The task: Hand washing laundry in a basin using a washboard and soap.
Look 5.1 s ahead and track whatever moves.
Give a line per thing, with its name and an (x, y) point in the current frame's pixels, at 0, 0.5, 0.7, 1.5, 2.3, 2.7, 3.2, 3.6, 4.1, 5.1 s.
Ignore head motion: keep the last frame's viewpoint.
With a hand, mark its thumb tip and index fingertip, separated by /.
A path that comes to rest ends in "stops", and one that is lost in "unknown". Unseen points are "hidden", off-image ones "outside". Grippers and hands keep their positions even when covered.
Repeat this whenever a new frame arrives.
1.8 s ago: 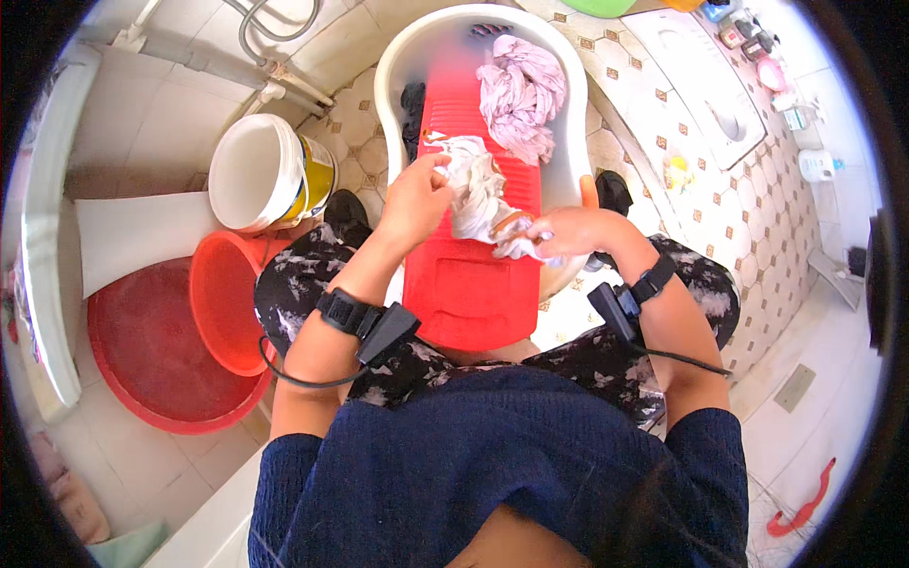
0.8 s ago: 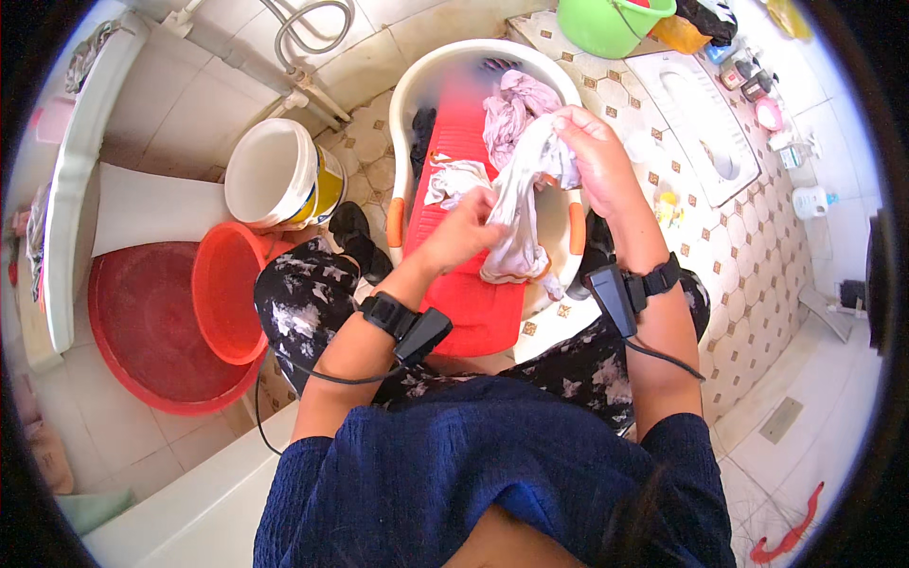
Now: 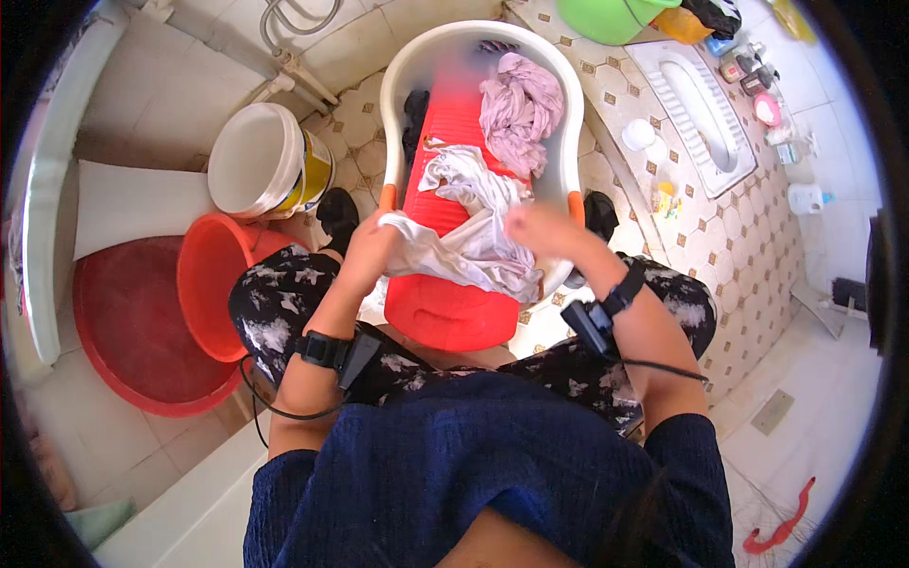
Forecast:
white garment with orange trim: (469, 234) (464, 216) (439, 187) (462, 198) (466, 205) (464, 194) (452, 212) (449, 221) (452, 219) (456, 224)
left hand: (394, 229)/(404, 226) (388, 297)/(403, 294) (390, 313)/(408, 310) (410, 207)/(412, 204) (418, 198)/(413, 184) (437, 241)/(441, 205) (447, 302)/(455, 267) (440, 295)/(435, 255) (438, 291)/(436, 268) (426, 268)/(428, 245)
right hand: (504, 238)/(511, 238) (475, 104)/(469, 96) (496, 63)/(490, 52) (513, 221)/(508, 213) (509, 190)/(517, 194) (638, 154)/(651, 147) (634, 144)/(645, 141) (473, 181)/(476, 183) (457, 196)/(457, 194) (565, 155)/(565, 151)

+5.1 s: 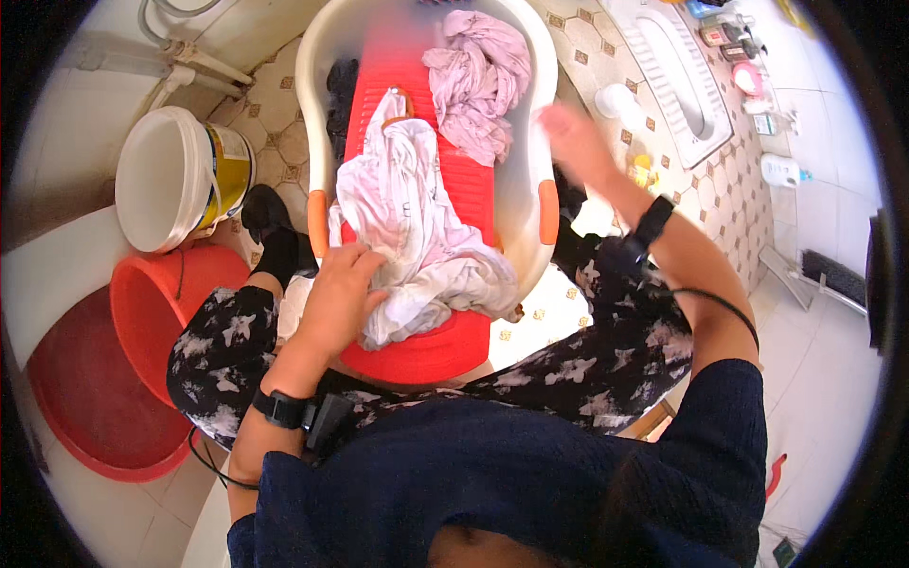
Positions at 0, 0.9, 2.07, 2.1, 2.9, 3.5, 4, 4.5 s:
white garment with orange trim: (412, 234) (407, 244) (420, 271) (423, 277) (437, 244) (450, 235) (435, 199) (426, 247)
left hand: (382, 294)/(381, 267) (379, 309)/(390, 280) (397, 323)/(402, 272) (397, 325)/(404, 273) (423, 275)/(434, 244) (401, 81)/(446, 92) (366, 67)/(411, 71) (360, 95)/(402, 110)
right hand: (545, 135)/(542, 126) (416, 125)/(422, 129) (384, 205)/(389, 191) (391, 213)/(394, 202) (438, 122)/(438, 114) (434, 104)/(450, 103) (445, 67)/(443, 64) (408, 109)/(424, 119)

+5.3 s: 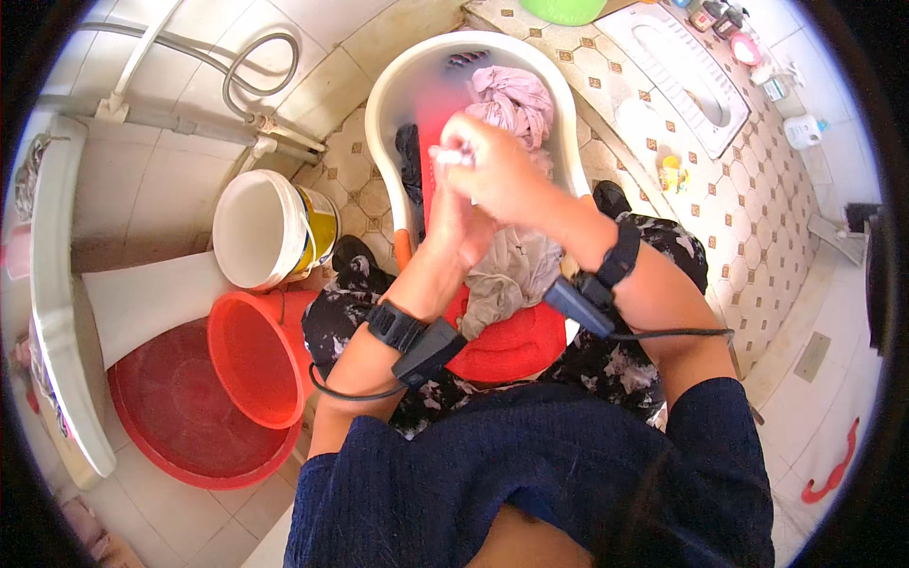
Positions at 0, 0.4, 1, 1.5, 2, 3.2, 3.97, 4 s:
white garment with orange trim: (504, 253) (492, 248) (504, 249) (503, 247) (498, 234) (496, 207) (519, 221) (527, 220)
left hand: (446, 154)/(475, 154) (433, 145)/(468, 143) (430, 154)/(468, 146) (438, 162)/(471, 160) (436, 159)/(478, 156) (428, 156)/(467, 151) (481, 179)/(502, 187) (482, 174)/(506, 184)
right hand: (447, 169)/(455, 158) (461, 157)/(471, 141) (451, 161)/(453, 160) (463, 168)/(466, 156) (480, 137)/(488, 134) (488, 118)/(487, 119) (502, 155)/(505, 145) (505, 149)/(507, 140)

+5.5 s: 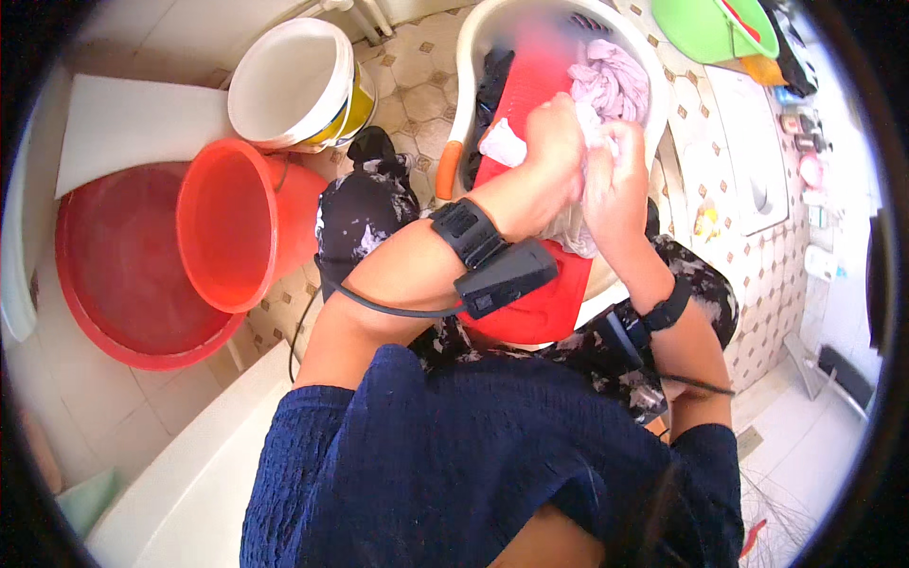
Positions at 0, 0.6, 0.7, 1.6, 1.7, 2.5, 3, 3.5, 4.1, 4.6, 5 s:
white garment with orange trim: (579, 185) (593, 171) (590, 155) (580, 130) (572, 136) (595, 181) (593, 170) (594, 180) (557, 215) (586, 180) (592, 178)
left hand: (574, 98)/(592, 110) (573, 85)/(584, 96) (567, 107)/(570, 118) (570, 109)/(594, 123) (588, 121)/(605, 138) (588, 173)/(578, 149) (603, 117)/(601, 123) (605, 100)/(619, 113) (551, 91)/(575, 112) (583, 92)/(599, 118) (602, 127)/(595, 84)
right hand: (607, 134)/(607, 127) (620, 111)/(625, 95) (608, 106)/(619, 92) (591, 125)/(604, 125) (600, 127)/(609, 126) (642, 146)/(621, 111) (652, 136)/(632, 88) (620, 97)/(595, 102) (574, 111)/(581, 136) (680, 92)/(654, 95) (686, 110)/(676, 70)

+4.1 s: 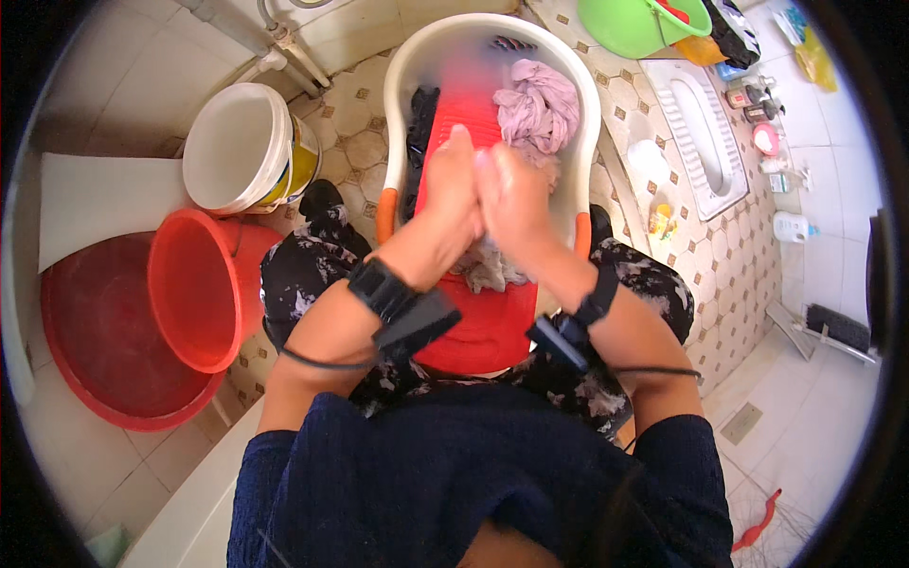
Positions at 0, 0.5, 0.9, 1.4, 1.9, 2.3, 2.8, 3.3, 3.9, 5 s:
white garment with orange trim: (486, 248) (508, 210) (510, 209) (501, 227) (499, 219) (494, 212) (525, 175) (542, 173) (533, 196) (502, 176)
left hand: (465, 128)/(492, 143) (492, 123)/(514, 145) (515, 155)/(503, 113) (554, 152)/(541, 150) (524, 115)/(511, 135) (538, 97)/(542, 78) (496, 158)/(498, 138) (515, 161)/(516, 135) (541, 204)/(531, 189) (433, 145)/(436, 149)
right hand: (484, 146)/(498, 168) (592, 99)/(567, 109) (594, 119)/(579, 79) (562, 133)/(550, 91) (564, 124)/(551, 102) (551, 108)/(531, 88) (742, 99)/(732, 59) (707, 89)/(676, 48) (715, 94)/(694, 76) (671, 112)/(641, 90)

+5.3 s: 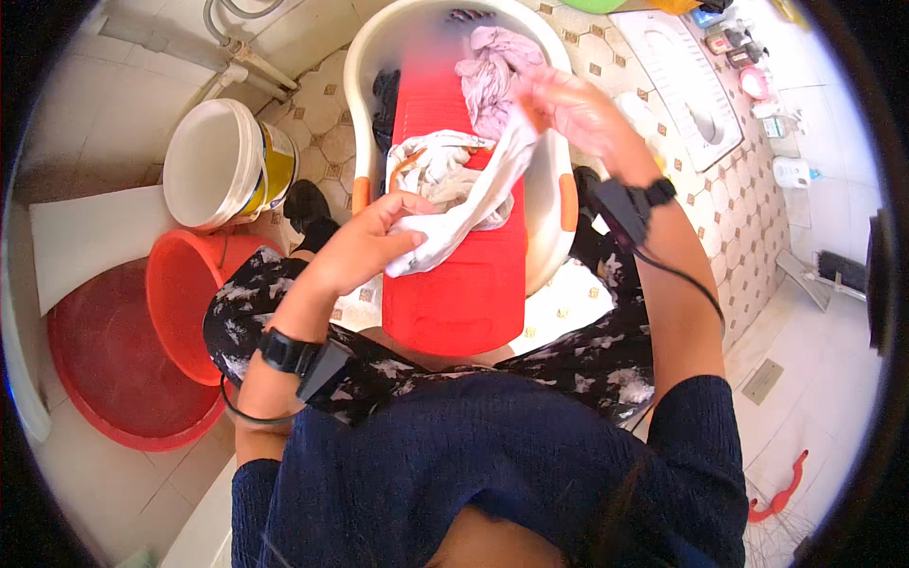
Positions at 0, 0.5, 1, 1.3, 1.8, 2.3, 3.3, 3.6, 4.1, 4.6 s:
white garment with orange trim: (454, 192) (445, 190) (446, 198) (447, 194) (442, 195) (445, 194) (448, 186) (464, 181) (421, 193) (450, 154)
left hand: (420, 241)/(430, 217) (404, 268)/(393, 262) (407, 299)/(396, 284) (417, 277)/(412, 261) (426, 275)/(435, 260) (430, 265)/(428, 257) (448, 215)/(455, 218) (424, 146)/(430, 146) (394, 46)/(427, 70) (414, 31)/(432, 55)
right hand: (548, 90)/(532, 80) (626, 125)/(639, 114) (625, 120)/(627, 109) (618, 92)/(621, 87) (475, 238)/(478, 234) (474, 284)/(462, 277) (490, 146)/(487, 139) (537, 96)/(511, 85) (390, 115)/(409, 81) (441, 40)/(448, 29)

